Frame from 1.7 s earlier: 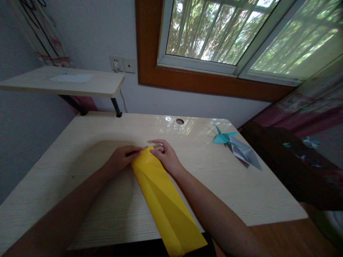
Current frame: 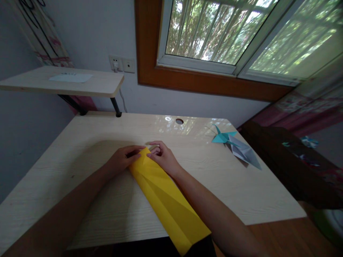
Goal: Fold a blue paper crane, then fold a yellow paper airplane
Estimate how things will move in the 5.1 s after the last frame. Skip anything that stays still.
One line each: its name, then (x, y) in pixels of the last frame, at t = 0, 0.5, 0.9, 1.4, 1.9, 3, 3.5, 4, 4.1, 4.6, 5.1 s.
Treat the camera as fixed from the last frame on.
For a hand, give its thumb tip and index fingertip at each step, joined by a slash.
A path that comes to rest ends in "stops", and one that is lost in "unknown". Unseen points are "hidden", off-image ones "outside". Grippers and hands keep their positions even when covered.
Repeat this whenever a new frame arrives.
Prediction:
folded yellow paper: (163, 196) (163, 198) (159, 179) (153, 156) (157, 142) (161, 146) (158, 137) (159, 141) (159, 143) (164, 153) (164, 154)
left hand: (141, 155)/(145, 148) (140, 157)/(145, 150) (134, 148)/(136, 140) (124, 140)/(124, 131) (126, 141)/(125, 132) (131, 144)/(131, 139) (121, 138)/(122, 136) (130, 149)/(132, 151) (131, 152)/(134, 154) (130, 154)/(133, 158) (137, 161)/(146, 158)
right hand: (148, 155)/(150, 145) (146, 159)/(147, 148) (151, 162)/(150, 150) (175, 161)/(173, 156) (186, 137)/(189, 136) (189, 135)/(193, 132) (189, 136)/(193, 134) (194, 137)/(188, 136) (185, 140)/(179, 137) (155, 158)/(151, 146) (154, 160)/(148, 150)

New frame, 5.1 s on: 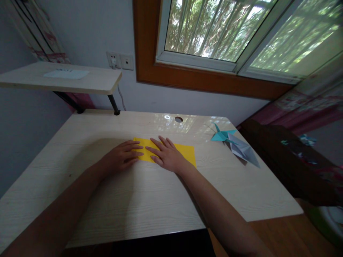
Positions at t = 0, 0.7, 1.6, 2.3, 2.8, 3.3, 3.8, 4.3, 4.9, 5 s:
folded yellow paper: (163, 152) (162, 152) (160, 153) (158, 152) (158, 153) (159, 151) (155, 148) (150, 164) (153, 178) (154, 175)
left hand: (136, 160)/(144, 157) (132, 159)/(135, 159) (133, 150)/(130, 132) (132, 148)/(132, 133) (131, 144)/(132, 138) (132, 143)/(132, 139) (127, 139)/(127, 136) (123, 135)/(123, 130) (133, 142)/(136, 137) (135, 144)/(138, 139)
right hand: (152, 158)/(147, 148) (151, 162)/(147, 149) (149, 164)/(146, 144) (148, 164)/(147, 142) (148, 164)/(146, 143) (149, 160)/(146, 142) (159, 146)/(161, 133) (154, 154)/(150, 153) (150, 153)/(147, 149) (152, 150)/(149, 145)

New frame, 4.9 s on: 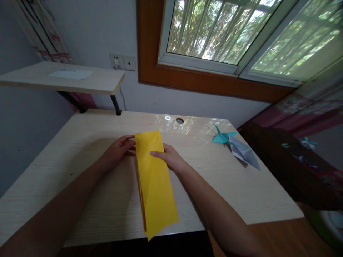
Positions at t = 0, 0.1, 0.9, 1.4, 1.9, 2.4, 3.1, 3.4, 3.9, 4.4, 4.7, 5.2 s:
folded yellow paper: (154, 178) (154, 176) (160, 160) (164, 164) (163, 164) (161, 159) (161, 156) (162, 155) (162, 154) (163, 153) (162, 150) (161, 149)
left hand: (135, 142)/(137, 137) (136, 144)/(139, 140) (151, 149)/(148, 152) (153, 155)/(149, 157) (153, 153)/(150, 157) (153, 149)/(148, 153) stops
right hand: (151, 154)/(148, 149) (153, 151)/(150, 146) (166, 141)/(165, 137) (166, 140)/(166, 137) (166, 141)/(166, 136) (163, 143)/(161, 138) (161, 143)/(162, 139) (162, 143)/(162, 137) stops

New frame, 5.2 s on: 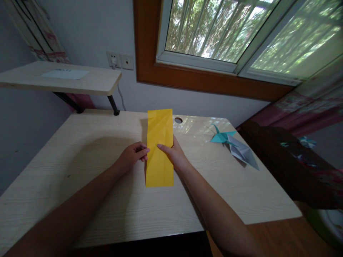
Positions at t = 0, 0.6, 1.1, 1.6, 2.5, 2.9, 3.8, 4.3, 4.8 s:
folded yellow paper: (160, 149) (159, 149) (159, 149) (159, 149) (151, 144) (149, 143) (149, 142) (143, 143) (134, 140)
left hand: (150, 150)/(148, 152) (149, 150)/(146, 153) (149, 150)/(146, 153) (149, 150)/(146, 153) (144, 143)/(143, 146) (140, 141)/(138, 145) (140, 141)/(139, 144) (139, 139)/(139, 137) (130, 135)/(129, 135)
right hand: (160, 145)/(162, 136) (158, 148)/(159, 137) (158, 147)/(161, 136) (157, 147)/(161, 137) (159, 144)/(164, 138) (163, 142)/(167, 137) (160, 144)/(160, 144) (155, 147)/(157, 146) (152, 152)/(153, 148)

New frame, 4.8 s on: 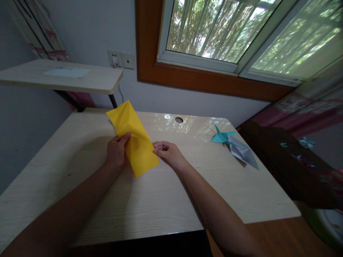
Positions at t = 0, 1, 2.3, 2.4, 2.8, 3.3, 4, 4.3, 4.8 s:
folded yellow paper: (135, 139) hidden (157, 156) (158, 156) (161, 158) (159, 171) (164, 181) (165, 181) (165, 185)
right hand: (153, 152)/(154, 148) (162, 145)/(160, 143) (162, 144)/(159, 141) (162, 144)/(158, 141) (162, 144)/(157, 142) (152, 159)/(150, 156) (155, 149)/(151, 148) (158, 146)/(153, 147) (159, 145)/(158, 140)

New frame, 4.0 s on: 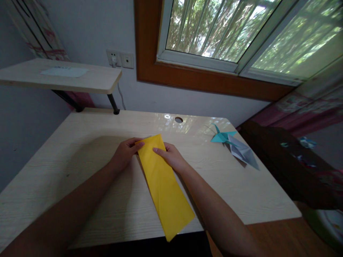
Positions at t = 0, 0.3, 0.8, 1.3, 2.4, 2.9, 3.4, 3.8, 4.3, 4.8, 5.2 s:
folded yellow paper: (163, 182) (164, 181) (164, 186) (164, 189) (163, 191) stops
left hand: (145, 143)/(145, 141) (143, 142)/(144, 138) (145, 145)/(146, 140) (147, 146)/(147, 141) (148, 148)/(147, 143) (148, 148)/(147, 144) (148, 146)/(147, 144) (147, 146)/(146, 144) (145, 145)/(145, 142) (145, 145)/(146, 142) (148, 147)/(148, 148)
right hand: (154, 149)/(151, 148) (157, 146)/(153, 147) (158, 145)/(157, 140) (159, 144)/(160, 140) (161, 143)/(161, 141) (159, 144)/(160, 141) (158, 145)/(161, 138) (160, 143)/(162, 138) (164, 139)/(167, 135) (160, 143)/(163, 135) (158, 145)/(161, 137)

